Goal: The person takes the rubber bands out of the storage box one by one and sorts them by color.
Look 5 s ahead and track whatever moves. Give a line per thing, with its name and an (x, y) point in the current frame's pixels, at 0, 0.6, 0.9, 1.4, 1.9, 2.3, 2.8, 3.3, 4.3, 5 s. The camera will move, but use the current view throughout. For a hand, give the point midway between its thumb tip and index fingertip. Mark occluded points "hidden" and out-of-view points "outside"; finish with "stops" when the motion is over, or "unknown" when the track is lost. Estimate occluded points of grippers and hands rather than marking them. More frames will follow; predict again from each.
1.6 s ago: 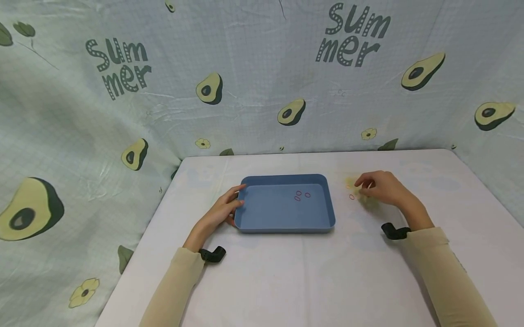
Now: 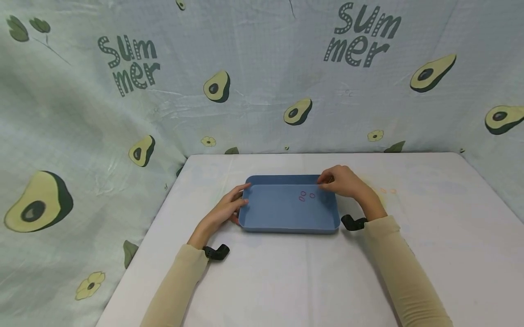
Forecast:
right hand: (315, 185) (312, 192) (309, 195) (310, 196) (310, 197) (309, 197) (309, 198) (311, 197) (314, 193) (315, 191)

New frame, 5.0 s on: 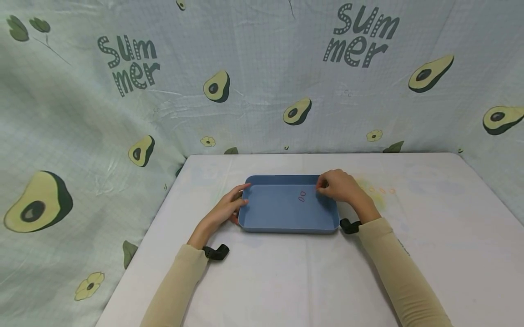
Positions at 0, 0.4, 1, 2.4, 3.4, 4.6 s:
small red rubber band: (317, 191) (321, 187) (327, 179) (368, 195) (366, 198) (365, 199)
right hand: (314, 191) (318, 186) (325, 180) (366, 197) stops

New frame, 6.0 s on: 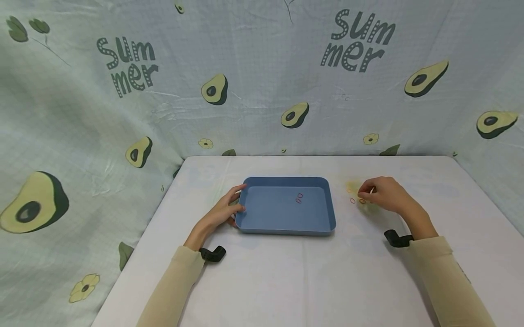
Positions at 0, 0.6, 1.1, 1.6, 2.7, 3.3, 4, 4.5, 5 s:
right hand: (354, 196) (346, 193) (332, 188) (311, 183) (298, 193) stops

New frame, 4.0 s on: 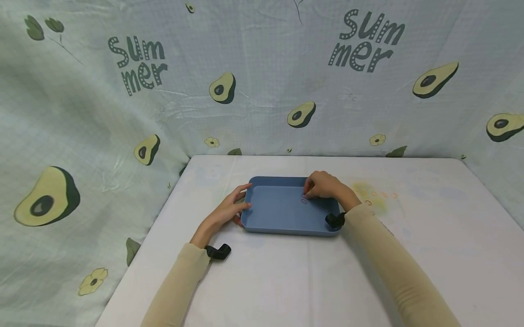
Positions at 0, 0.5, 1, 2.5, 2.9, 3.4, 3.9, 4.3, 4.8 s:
small red rubber band: (305, 195) (305, 196) (305, 195) (324, 185) (343, 188) (370, 195) (380, 200) stops
right hand: (302, 196) (302, 196) (302, 196) (322, 187) (341, 188) (367, 196) (378, 201) stops

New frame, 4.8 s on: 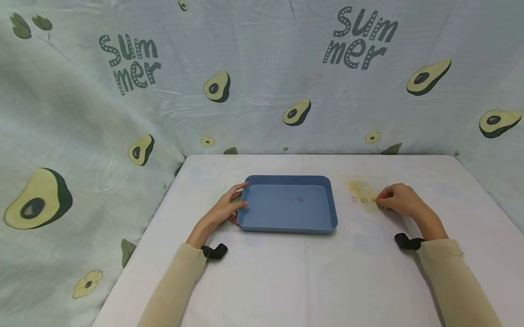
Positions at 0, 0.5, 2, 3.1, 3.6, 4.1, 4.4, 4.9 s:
right hand: (373, 203) (373, 203) (372, 199) (351, 192) (329, 185) (307, 185) (298, 189) (299, 196)

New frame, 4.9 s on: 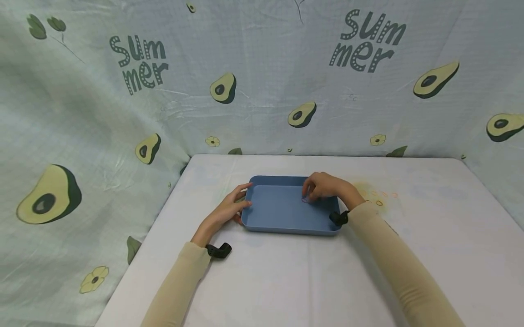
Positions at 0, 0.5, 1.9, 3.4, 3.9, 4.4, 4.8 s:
small red rubber band: (305, 200) (305, 200) (302, 201) (347, 189) (386, 196) (388, 204) (388, 204)
right hand: (303, 198) (300, 199) (300, 200) (345, 189) (381, 195) (385, 203) (384, 204)

